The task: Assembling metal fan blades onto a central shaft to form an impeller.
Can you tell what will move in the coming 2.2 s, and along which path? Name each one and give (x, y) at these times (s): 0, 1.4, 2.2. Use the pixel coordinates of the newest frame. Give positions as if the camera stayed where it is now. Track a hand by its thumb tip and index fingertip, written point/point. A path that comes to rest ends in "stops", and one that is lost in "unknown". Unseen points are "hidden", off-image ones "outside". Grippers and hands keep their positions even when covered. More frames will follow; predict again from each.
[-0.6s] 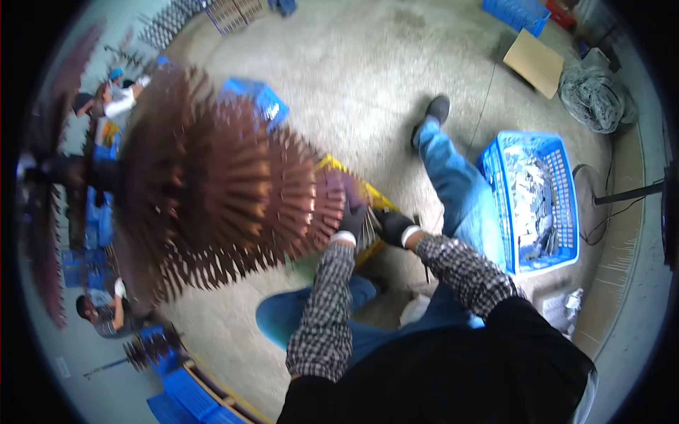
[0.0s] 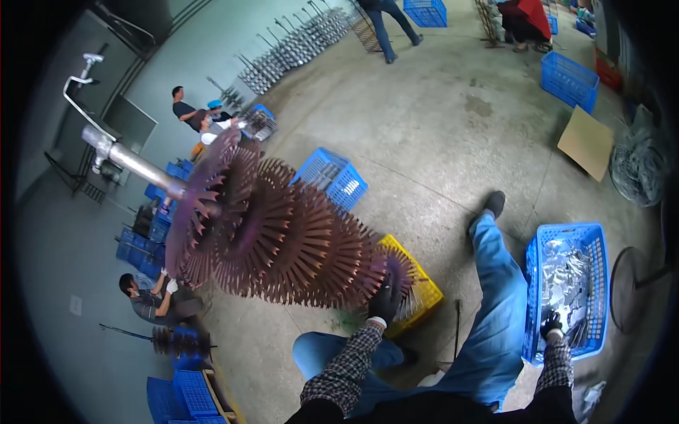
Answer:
flat silver metal blade: hidden (531, 262) (437, 286)
left hand: (400, 291)/(392, 276) (402, 315)/(403, 307) (394, 311)/(396, 304)
right hand: (543, 327)/(552, 311) (547, 276)/(539, 277) (444, 294)/(442, 297)

